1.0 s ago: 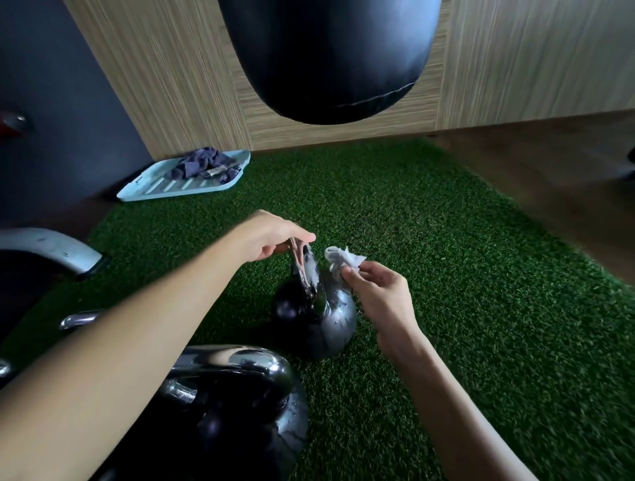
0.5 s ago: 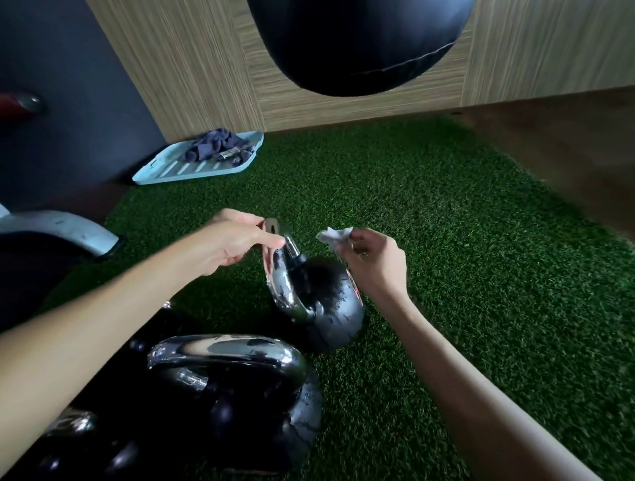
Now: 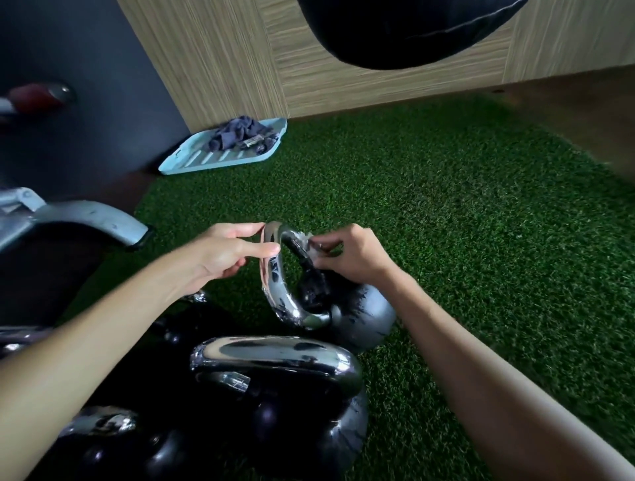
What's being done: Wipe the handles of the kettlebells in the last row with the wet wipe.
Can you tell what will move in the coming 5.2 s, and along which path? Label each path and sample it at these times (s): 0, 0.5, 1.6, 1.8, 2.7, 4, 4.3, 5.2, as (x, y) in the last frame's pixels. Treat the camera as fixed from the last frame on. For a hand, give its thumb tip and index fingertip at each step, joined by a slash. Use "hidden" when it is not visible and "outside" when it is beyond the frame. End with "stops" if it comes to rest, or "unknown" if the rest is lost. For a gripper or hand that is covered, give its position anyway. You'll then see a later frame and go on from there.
black kettlebell with chrome handle: (335, 295) (330, 289) (312, 273) (308, 276) (330, 305) (314, 297) (315, 295) (377, 284)
crumpled white wet wipe: (311, 247) (289, 232) (294, 302) (285, 298) (284, 293) (291, 243) (294, 237) (418, 250)
left hand: (280, 252)/(272, 226) (277, 252)/(273, 223) (278, 246)/(276, 220) (274, 247)/(274, 221) (268, 247)/(266, 222) (263, 251)/(264, 229) (268, 249)/(267, 224) (393, 239)/(361, 193)
right hand: (315, 259)/(311, 240) (291, 248)/(293, 235) (303, 308)/(294, 285) (294, 307)/(287, 284) (295, 300)/(282, 286) (277, 246)/(283, 245) (288, 240)/(294, 242) (412, 259)/(420, 251)

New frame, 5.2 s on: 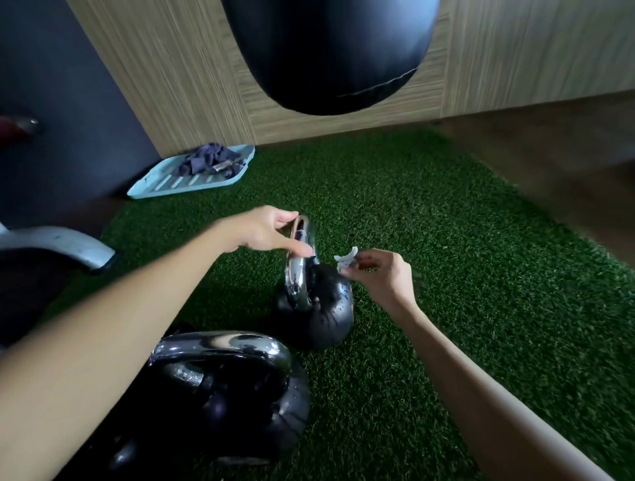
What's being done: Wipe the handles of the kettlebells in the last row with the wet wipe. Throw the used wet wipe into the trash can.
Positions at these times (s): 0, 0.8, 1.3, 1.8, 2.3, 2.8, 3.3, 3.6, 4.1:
black kettlebell with chrome handle: (314, 290) (286, 287) (280, 289) (271, 285) (271, 285) (268, 280) stops
crumpled white wet wipe: (346, 260) (316, 297) (310, 310) (302, 293) (299, 304) (302, 278) outside hidden hidden
left hand: (318, 251)/(299, 215) (240, 269)/(273, 226) (238, 266)/(244, 240) (229, 261)/(227, 243) (229, 260)/(231, 230) (240, 255)/(250, 219) (163, 448)/(240, 304) unknown
right hand: (341, 267)/(348, 261) (312, 309)/(320, 298) (305, 325)/(314, 313) (295, 306)/(305, 298) (291, 319)/(303, 307) (294, 288)/(306, 283) outside unknown

